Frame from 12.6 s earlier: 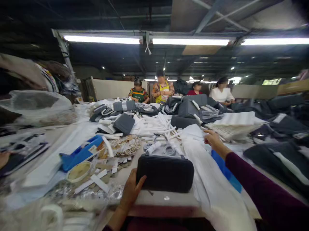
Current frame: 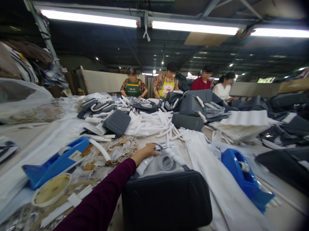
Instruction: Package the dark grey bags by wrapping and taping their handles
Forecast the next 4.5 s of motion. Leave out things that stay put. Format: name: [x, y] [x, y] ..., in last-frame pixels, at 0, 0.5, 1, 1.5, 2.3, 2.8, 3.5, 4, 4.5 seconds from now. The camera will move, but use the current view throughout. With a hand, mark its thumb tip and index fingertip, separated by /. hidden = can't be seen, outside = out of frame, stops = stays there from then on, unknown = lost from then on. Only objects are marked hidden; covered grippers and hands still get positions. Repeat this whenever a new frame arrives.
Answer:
dark grey bag: [166, 196] [164, 200] [166, 199] [166, 197] [165, 197] [165, 199] [166, 200] [168, 202] [168, 203]
thin white wrapping sheet: [157, 164] [157, 164] [157, 160] [158, 151] [158, 144] [155, 147] [157, 143] [156, 145] [156, 165]
left hand: [157, 155]/[156, 153] [158, 147]/[155, 149] [154, 148]/[154, 148] [153, 141]/[154, 141] [154, 152]/[153, 150] [154, 153]/[154, 155] [158, 159]/[160, 157] [152, 161]/[156, 156] [149, 159]/[154, 155]

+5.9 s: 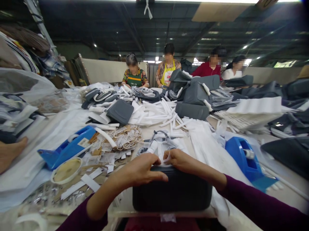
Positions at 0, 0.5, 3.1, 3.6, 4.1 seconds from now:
dark grey bag: [171, 186] [172, 186] [173, 168] [172, 182] [172, 183]
thin white wrapping sheet: [160, 155] [164, 156] [181, 161] stops
left hand: [166, 175]/[160, 169] [165, 191]/[163, 177] unknown
right hand: [171, 163]/[165, 166] [168, 161]/[172, 168] [201, 177]/[197, 157] [195, 167]/[194, 161] [189, 164]/[188, 164]

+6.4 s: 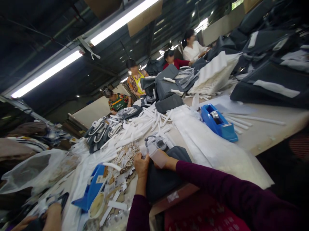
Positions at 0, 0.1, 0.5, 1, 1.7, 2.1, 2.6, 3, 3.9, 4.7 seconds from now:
thin white wrapping sheet: hidden hidden [157, 157] [155, 159] [151, 161] [154, 171] [157, 170] [159, 171] [161, 174] [160, 174]
left hand: [148, 154]/[146, 156] [147, 154]/[146, 156] [141, 153]/[142, 156] [141, 157]/[139, 152] [151, 159]/[150, 151] [150, 158]/[148, 151] [150, 160]/[153, 152] [152, 160]/[157, 156] [167, 176]/[166, 166] [167, 177]/[165, 165]

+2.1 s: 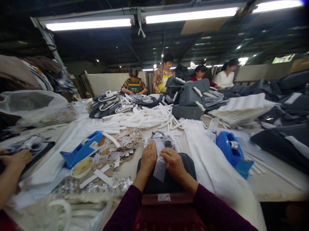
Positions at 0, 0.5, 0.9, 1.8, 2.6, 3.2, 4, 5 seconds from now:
thin white wrapping sheet: [160, 164] [163, 164] [164, 167] [166, 169] [165, 168] [165, 167] [163, 167] [162, 157]
piece of clear tape: [164, 197] [164, 197] [164, 197] [163, 197] [166, 198] [167, 203] [164, 195] [163, 168]
left hand: [154, 151]/[155, 143] [154, 152]/[159, 146] [156, 154]/[162, 152] [167, 175]/[170, 165] [167, 176]/[170, 164] [164, 172]/[170, 164] [162, 172]/[169, 164] [163, 181]/[162, 161]
right hand: [168, 158]/[159, 156] [170, 172]/[162, 171] [173, 179]/[163, 174] [166, 202]/[166, 204] [173, 200]/[171, 206] [170, 203]/[168, 204] [167, 191]/[164, 197] [165, 170]/[166, 173]

